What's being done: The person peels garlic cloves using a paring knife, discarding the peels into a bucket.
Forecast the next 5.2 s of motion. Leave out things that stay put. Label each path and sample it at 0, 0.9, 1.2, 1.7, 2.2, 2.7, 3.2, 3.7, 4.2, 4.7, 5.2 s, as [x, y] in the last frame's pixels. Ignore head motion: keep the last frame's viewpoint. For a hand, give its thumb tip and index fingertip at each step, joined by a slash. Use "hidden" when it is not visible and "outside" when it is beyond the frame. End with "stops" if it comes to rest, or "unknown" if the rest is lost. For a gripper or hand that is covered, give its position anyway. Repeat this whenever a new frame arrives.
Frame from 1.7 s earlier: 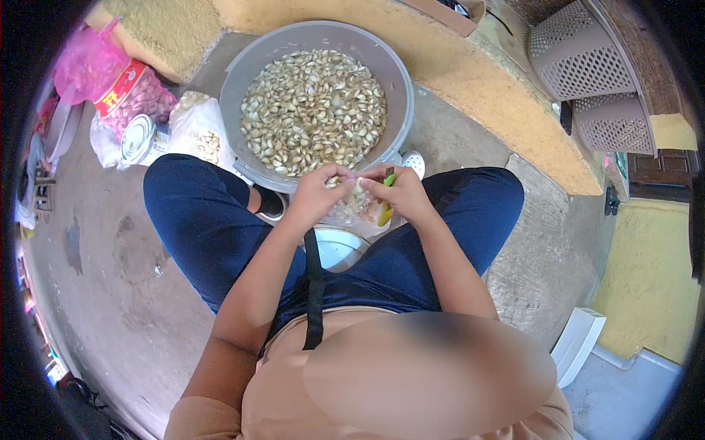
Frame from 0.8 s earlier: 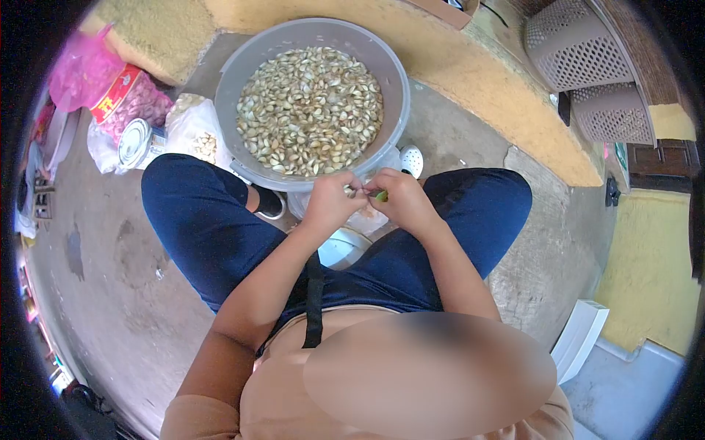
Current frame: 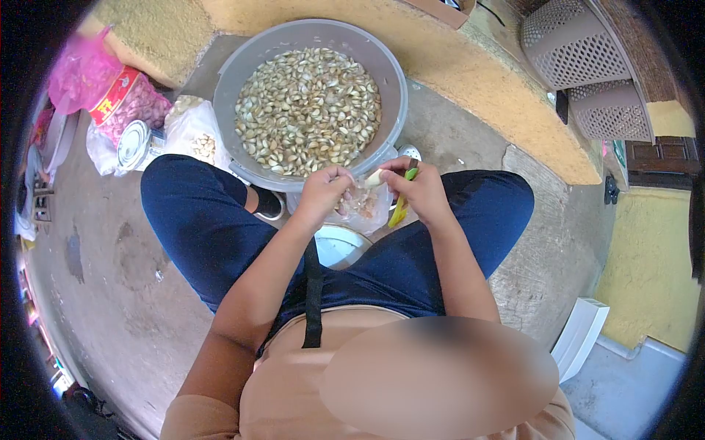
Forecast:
green-handled paring knife: [404, 192] [403, 196] [395, 202] [397, 199] [404, 191] [407, 174] [378, 148] [249, 117] [380, 157] [401, 185] [375, 170]
garlic clove: [373, 178] [372, 196] [366, 183] [374, 176] [381, 169] [385, 150] [353, 133] [221, 106] hidden hidden hidden
handful of garlic cloves: hidden [348, 189] [344, 182] [337, 178] [344, 190] [350, 199] [350, 198] [351, 198] [351, 197] [350, 190] [344, 193]
left hand: [351, 179]/[354, 183] [366, 188]/[365, 190] [361, 179]/[356, 179] [354, 173]/[356, 176] [356, 185]/[364, 185] [360, 184]/[369, 187] [360, 205]/[358, 211] [371, 192]/[373, 189] [361, 180]/[369, 182] [359, 175]/[367, 176] [352, 174]/[359, 177]
right hand: [382, 177]/[382, 173] [380, 194]/[378, 187] [370, 185]/[376, 186] [380, 173]/[376, 172] [387, 168]/[385, 163] [390, 149]/[388, 148] [354, 130]/[356, 132] [220, 107]/[226, 106] [376, 170]/[380, 166] [373, 174]/[375, 169] [369, 177]/[372, 169]

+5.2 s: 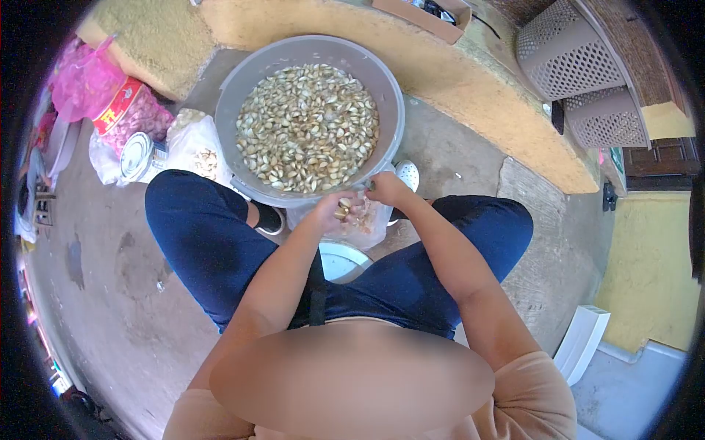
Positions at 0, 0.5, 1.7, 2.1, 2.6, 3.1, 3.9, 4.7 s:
green-handled paring knife: [372, 187] [369, 195] [366, 185] [364, 188] [362, 188] [360, 186] [357, 183] [364, 186]
handful of garlic cloves: [343, 210] [338, 207] [323, 197] [316, 195] [315, 194] [315, 194] hidden [319, 208]
left hand: [350, 192]/[357, 194] [339, 178]/[349, 190] [342, 195]/[345, 194] [337, 197]/[339, 190] [335, 197]/[338, 190] [335, 193]/[337, 187] [337, 185]/[337, 179] [339, 182]/[346, 182]
right hand: [367, 194]/[370, 186] [371, 208]/[373, 205] [353, 192]/[354, 180] [348, 199]/[359, 192] [348, 198]/[355, 190] [345, 192]/[357, 189] [339, 186]/[350, 187] [350, 194]/[358, 186]

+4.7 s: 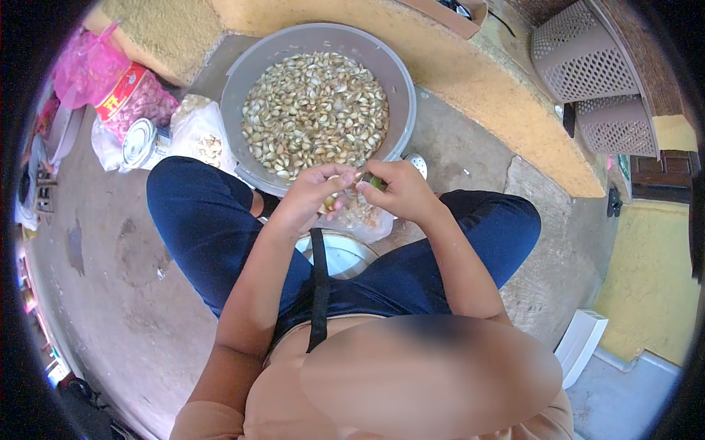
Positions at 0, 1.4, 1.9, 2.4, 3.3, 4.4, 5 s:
green-handled paring knife: [376, 181] [384, 177] [377, 177] [385, 190] [391, 196] [378, 193] [388, 195]
garlic clove: [355, 176] [346, 163] [346, 171] [351, 178] [352, 183] [349, 190] [354, 179]
handful of garlic cloves: [328, 202] [329, 172] [329, 175] [330, 180] [328, 183] hidden [331, 180]
left hand: [350, 176]/[357, 176] [343, 165]/[347, 154] [350, 173]/[349, 166] [352, 179]/[353, 173] [350, 173]/[342, 181] [356, 179]/[352, 192] [351, 171]/[341, 180]
right hand: [361, 189]/[369, 181] [357, 177]/[361, 175] [358, 179]/[366, 176] [381, 200]/[386, 191] [358, 187]/[361, 184] [353, 196]/[360, 180] [363, 194]/[365, 187]

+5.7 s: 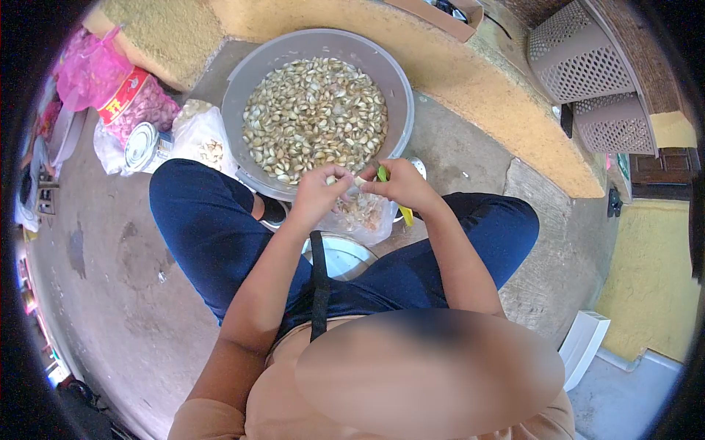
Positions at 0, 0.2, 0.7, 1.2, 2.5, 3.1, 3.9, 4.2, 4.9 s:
garlic clove: [358, 180] [359, 178] [361, 167] [358, 183] [360, 186] [352, 179] [359, 172] [360, 177] [368, 173]
left hand: [351, 178]/[350, 180] [351, 176]/[354, 180] [349, 168]/[354, 171] [352, 180]/[352, 182] [354, 183]/[353, 184] [344, 175]/[346, 178] [354, 184]/[348, 180] [348, 180]/[344, 172] [362, 191]/[361, 187]
right hand: [364, 189]/[368, 181] [364, 186]/[366, 177] [366, 172]/[362, 169] [364, 189]/[364, 180] [365, 188]/[361, 187] [357, 174]/[359, 178] [369, 166]/[367, 172] [366, 171]/[365, 177] [377, 173]/[372, 171]

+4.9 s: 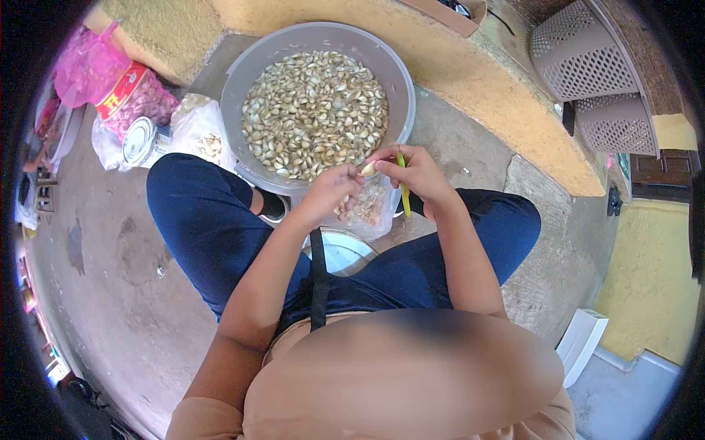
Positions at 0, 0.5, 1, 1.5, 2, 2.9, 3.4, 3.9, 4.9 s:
green-handled paring knife: [403, 181] [386, 176] [375, 175] [375, 177] [372, 179] [376, 173] [374, 172] [372, 176] [376, 167]
garlic clove: [369, 168] [350, 166] [351, 174] [350, 177] [352, 172] [352, 170] [352, 169] stops
handful of garlic cloves: [327, 174] [326, 174] [325, 177] [326, 179] [327, 177] [329, 190] [330, 192] stops
left hand: [363, 186]/[361, 182] [347, 170]/[347, 171] [347, 178]/[344, 176] [347, 183]/[344, 179] [347, 177]/[345, 180] [341, 164]/[340, 169] [342, 165]/[344, 170] stops
right hand: [378, 168]/[374, 165] [362, 174]/[366, 160] [364, 185]/[372, 176] [360, 186]/[375, 180] [359, 184]/[370, 182] [359, 179]/[371, 172] [359, 176]/[373, 177] [357, 181]/[366, 173] [361, 171]/[372, 165]

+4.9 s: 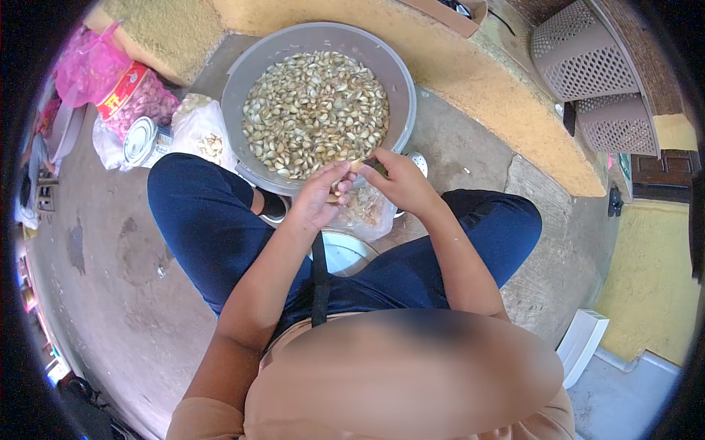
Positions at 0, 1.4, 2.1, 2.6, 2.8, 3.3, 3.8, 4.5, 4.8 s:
green-handled paring knife: [377, 167] [383, 170] [386, 176] [383, 176] [388, 174] [387, 175] [394, 184] [405, 186] [405, 180]
garlic clove: [356, 165] [357, 164] [357, 167] [355, 169] [356, 166] [356, 163] [368, 152] [376, 153] [378, 149]
handful of garlic cloves: [335, 194] [336, 194] [331, 173] [329, 172] [328, 171] [330, 174] [326, 171] hidden hidden
left hand: [344, 164]/[348, 166] [344, 163]/[349, 167] [356, 169]/[355, 165] [352, 165]/[351, 166] [348, 165]/[347, 164] [355, 167]/[353, 157] [350, 165]/[349, 166] [359, 203]/[358, 200] [359, 199]/[354, 197]
right hand: [361, 171]/[372, 165] [363, 172]/[362, 158] [360, 178]/[363, 166] [361, 180]/[359, 165] [361, 176]/[361, 160] [361, 174]/[361, 159] [370, 159]/[368, 154] [380, 154]/[380, 153] [378, 148]/[380, 149]

